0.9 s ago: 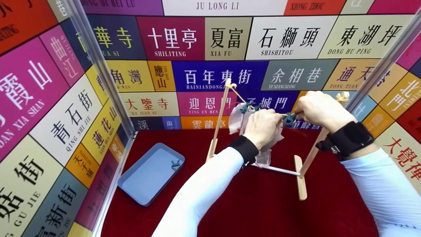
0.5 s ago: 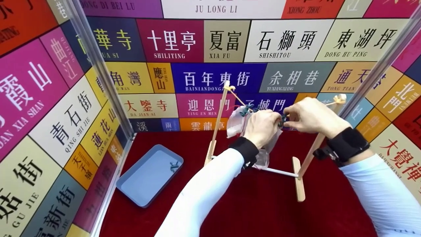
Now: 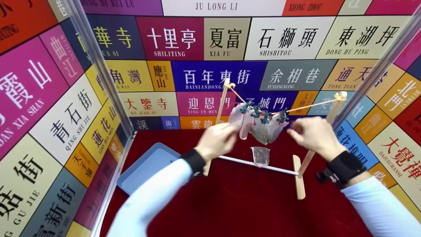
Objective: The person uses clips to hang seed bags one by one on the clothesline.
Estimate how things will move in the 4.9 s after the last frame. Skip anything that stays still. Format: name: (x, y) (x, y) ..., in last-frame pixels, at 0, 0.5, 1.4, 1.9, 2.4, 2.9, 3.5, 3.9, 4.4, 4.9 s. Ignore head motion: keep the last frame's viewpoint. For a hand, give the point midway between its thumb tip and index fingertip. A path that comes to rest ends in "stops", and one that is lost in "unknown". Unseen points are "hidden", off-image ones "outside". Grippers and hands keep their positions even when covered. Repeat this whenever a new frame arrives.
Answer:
teal clothes clip: hidden hidden (167, 169) (172, 160) (227, 162) (254, 169) (259, 172) (268, 176) (266, 180) (269, 181)
left hand: (242, 129) (179, 151) (171, 169) (175, 161) (229, 160) (255, 169) (259, 172) (251, 170) (255, 176) (256, 164)
right hand: (294, 128) (283, 148) (279, 171) (275, 171) (260, 167) (262, 168) (267, 170) (280, 178) (279, 181) (282, 183)

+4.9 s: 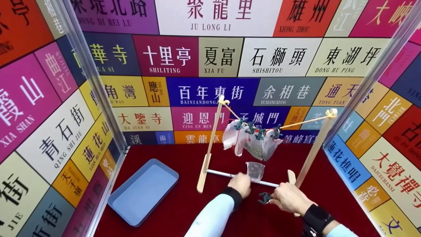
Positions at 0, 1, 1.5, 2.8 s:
teal clothes clip: (264, 197) (260, 198) (257, 201) (241, 114)
translucent white seed bag: (255, 171) (226, 191) hidden (219, 133)
left hand: (251, 180) (227, 181) unknown
right hand: (277, 199) (272, 200) (268, 202) (251, 115)

